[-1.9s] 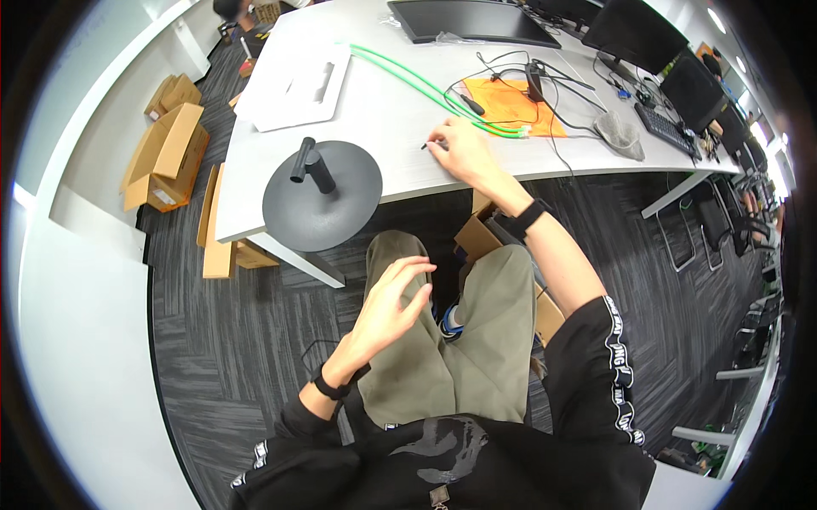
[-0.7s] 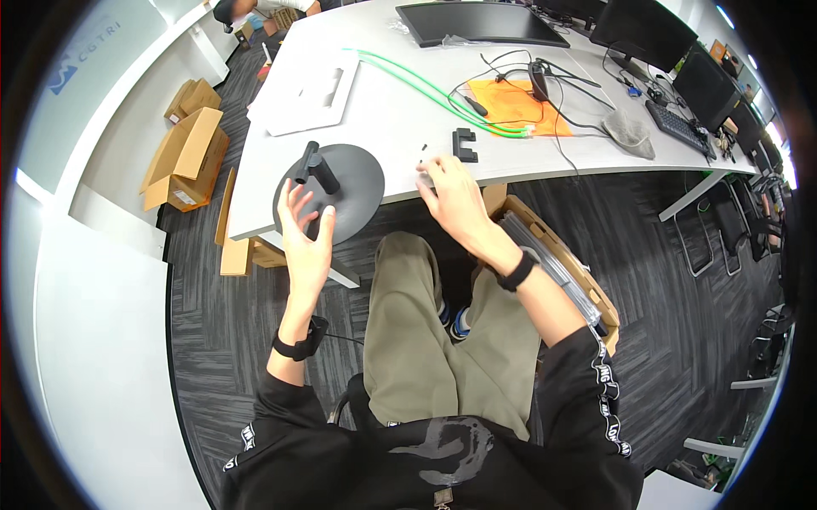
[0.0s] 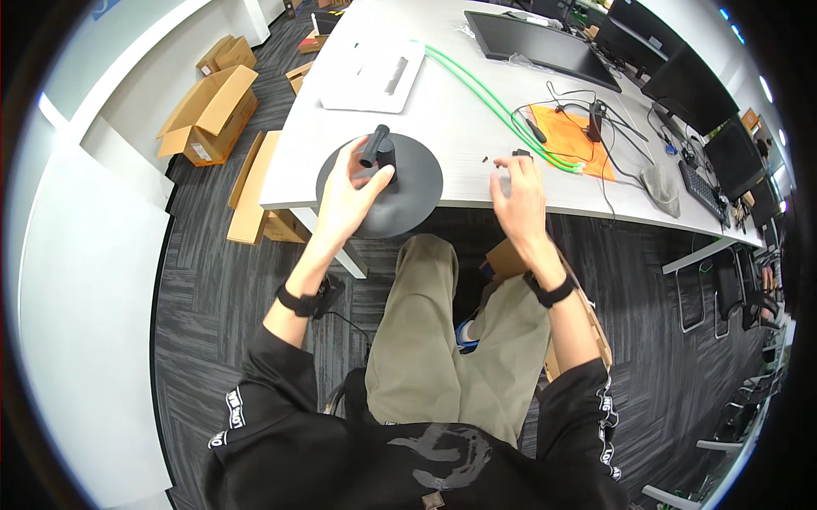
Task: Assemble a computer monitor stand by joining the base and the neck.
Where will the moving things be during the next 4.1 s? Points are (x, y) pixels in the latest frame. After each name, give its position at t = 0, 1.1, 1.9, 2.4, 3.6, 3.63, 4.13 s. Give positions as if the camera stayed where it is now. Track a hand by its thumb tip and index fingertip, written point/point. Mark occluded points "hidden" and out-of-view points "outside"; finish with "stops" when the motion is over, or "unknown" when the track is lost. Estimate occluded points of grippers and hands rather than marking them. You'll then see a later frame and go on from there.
round black stand base: (382, 185) (522, 318) (486, 307) (541, 339) (518, 324) (517, 324) (526, 333)
black T-shaped stand neck: (382, 153) (551, 307) (507, 322) hidden (523, 343) (522, 343) (530, 364)
left hand: (389, 171)/(361, 136) (491, 297)/(484, 249) (489, 302)/(485, 282) (516, 342)/(527, 314) (512, 347)/(512, 329) (511, 348)/(512, 330) (505, 355)/(516, 333)
right hand: (497, 178)/(503, 163) (565, 317)/(566, 289) (524, 344)/(519, 309) unknown

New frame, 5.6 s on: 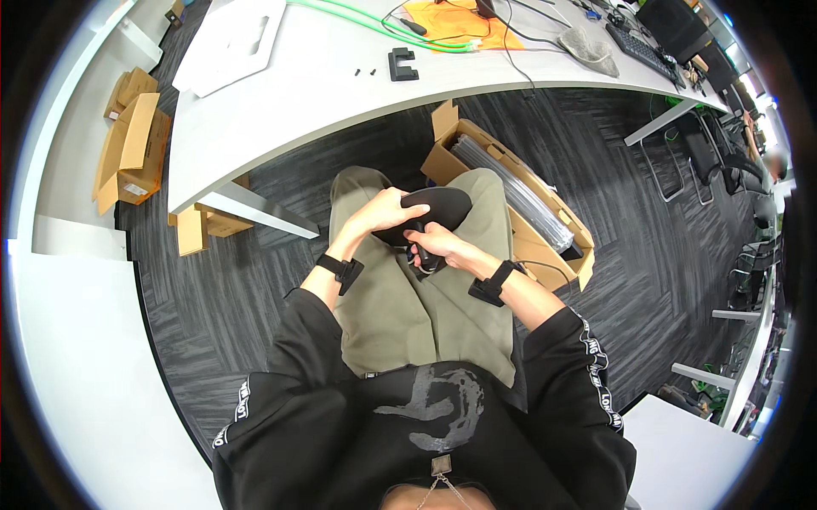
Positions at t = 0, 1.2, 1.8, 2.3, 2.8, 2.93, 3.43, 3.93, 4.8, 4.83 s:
round black stand base: (425, 213) (424, 218) (419, 215) (459, 202) (506, 189) (505, 191) (520, 175) (502, 193) (375, 235) (372, 236)
black T-shaped stand neck: (425, 252) (425, 255) (486, 258) (524, 256) (563, 256) (561, 257) hidden hidden (415, 102) (394, 102)
left hand: (425, 211)/(419, 209) (423, 216)/(410, 218) (417, 206)/(406, 212) (410, 178)/(423, 183) (419, 171)/(452, 178) (427, 176)/(459, 182) (449, 185)/(453, 177) (426, 176)/(440, 167) (346, 236)/(363, 225) (345, 234)/(360, 222)
right hand: (405, 233)/(414, 244) (410, 248)/(415, 255) (470, 246)/(466, 246) (527, 220)/(512, 210) (564, 202)/(550, 196) (566, 202)/(553, 195) (554, 213)/(558, 191) (556, 211)/(547, 194) (422, 119)/(420, 86) (400, 116)/(398, 83)

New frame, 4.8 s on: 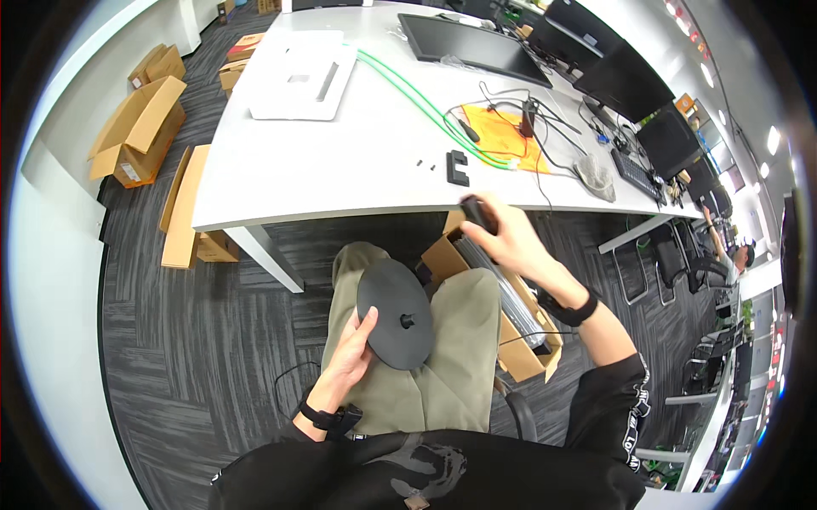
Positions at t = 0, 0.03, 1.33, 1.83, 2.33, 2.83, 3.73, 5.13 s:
round black stand base: (396, 314) (393, 314) (402, 330) (399, 329) (396, 329) (402, 331) (408, 333) (409, 327)
black T-shaped stand neck: (477, 214) (462, 209) (367, 135) (362, 156) (376, 128) stops
gray cleaning cloth: (595, 177) (595, 177) (595, 177) (595, 177) (595, 177) (595, 177) (595, 177) (481, 285)
left hand: (372, 309)/(382, 301) (372, 308)/(381, 298) (386, 315)/(392, 308) (384, 314)/(389, 307) (383, 314)/(387, 306) (386, 316)/(391, 308) (396, 320)/(395, 313) (389, 316)/(394, 305)
right hand: (473, 227)/(475, 196) (456, 219)/(458, 189) (369, 150)/(371, 120) (369, 170)/(363, 144) (363, 144)/(384, 146) (365, 142)/(387, 137) (572, 185)/(587, 172) (487, 291)/(490, 288)

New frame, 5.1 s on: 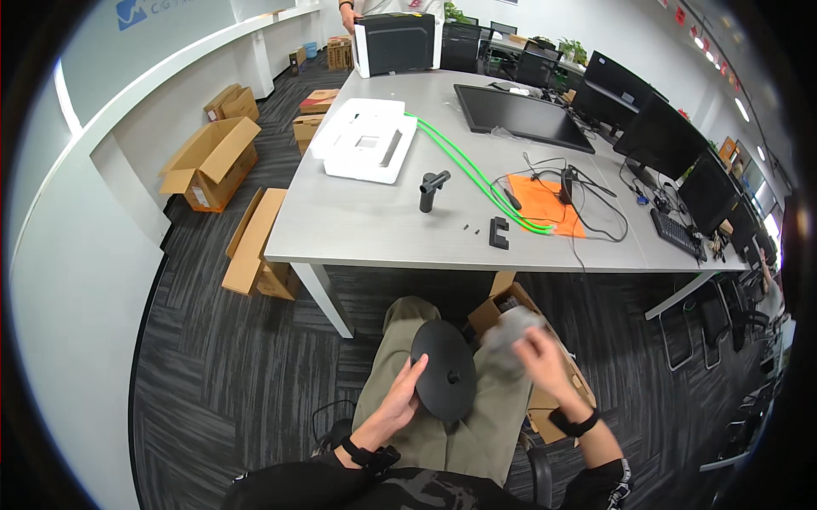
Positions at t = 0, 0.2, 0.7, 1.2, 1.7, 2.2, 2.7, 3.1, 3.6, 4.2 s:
round black stand base: (443, 371) (438, 369) (440, 384) (437, 377) (434, 376) (431, 380) (430, 379) (431, 371) (429, 363) (407, 352)
gray cleaning cloth: (511, 337) (453, 358) (458, 368) (450, 367) (443, 363) (440, 366) (439, 361) (443, 363) (442, 350) (420, 357)
left hand: (426, 357)/(432, 351) (424, 358)/(432, 351) (432, 364)/(442, 358) (427, 358)/(437, 353) (433, 364)/(439, 352) (431, 365)/(435, 352) (420, 357)/(430, 350) (409, 352)/(424, 346) (410, 351)/(420, 345) (384, 345)/(403, 339)
right hand: (518, 344)/(521, 342) (447, 379)/(453, 372) (451, 364)/(453, 367) (456, 362)/(455, 342) (439, 362)/(449, 363) (448, 351)/(452, 331) (428, 368)/(429, 334) (436, 369)/(431, 343) (461, 349)/(449, 337) (425, 398)/(418, 368)

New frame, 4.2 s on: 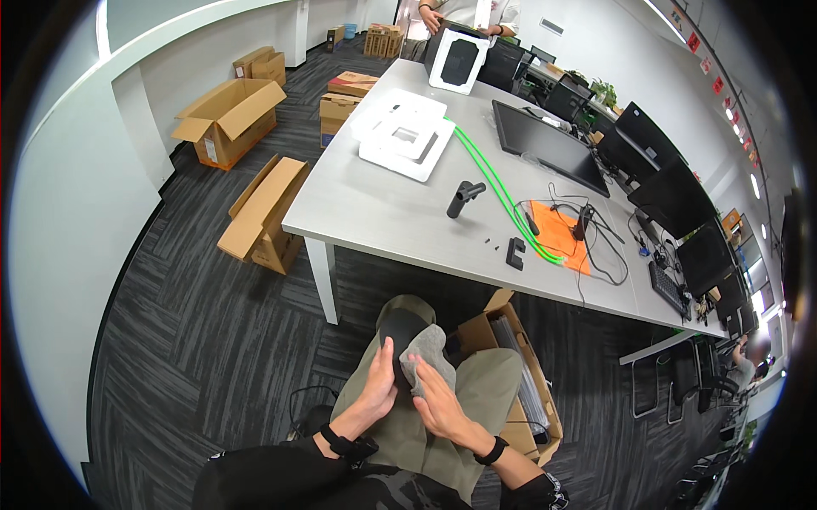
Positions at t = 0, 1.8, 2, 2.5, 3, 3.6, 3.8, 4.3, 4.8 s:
round black stand base: (406, 351) (393, 340) (410, 348) (430, 375) (426, 398) (426, 390) (430, 392) (418, 401) (424, 386)
gray cleaning cloth: (429, 358) (435, 350) (466, 349) (467, 332) (450, 342) (438, 338) (464, 329) (466, 362) (439, 337)
left hand: (387, 340)/(403, 336) (351, 326)/(376, 320) (364, 330)/(390, 328) (390, 339)/(412, 346) (415, 361)/(425, 368) (422, 360)/(426, 359) (421, 360)/(429, 360) (415, 356)/(426, 356) (434, 376)/(435, 357)
right hand: (418, 399)/(417, 368) (426, 384)/(424, 360) (477, 346)/(461, 343) (481, 331)/(461, 334) (465, 329)/(455, 346) (449, 334)/(453, 346) (480, 316)/(479, 331) (421, 362)/(427, 361) (446, 333)/(450, 341)

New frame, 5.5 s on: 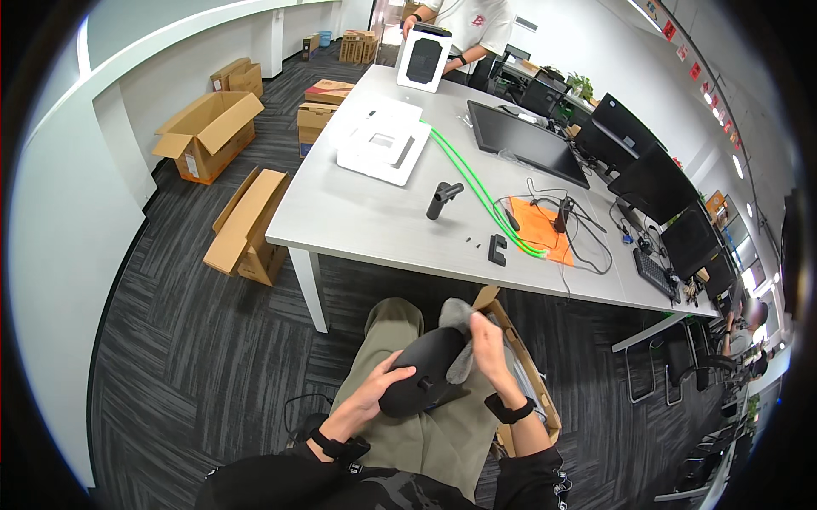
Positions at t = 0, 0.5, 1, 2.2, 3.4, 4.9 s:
round black stand base: (424, 372) (412, 387) (411, 354) (420, 361) (464, 390) (568, 415)
gray cleaning cloth: (458, 335) (434, 344) (421, 375) (577, 259) stops
left hand: (414, 370)/(419, 356) (396, 356)/(412, 355) (367, 340)/(395, 341) (389, 353)/(402, 351) (437, 389)/(444, 372) (502, 348)/(507, 346)
right hand: (474, 317)/(468, 327) (426, 362)/(423, 345) (393, 407)/(387, 381) (592, 278)/(590, 271) (478, 392)/(482, 386) (578, 422)/(571, 420)

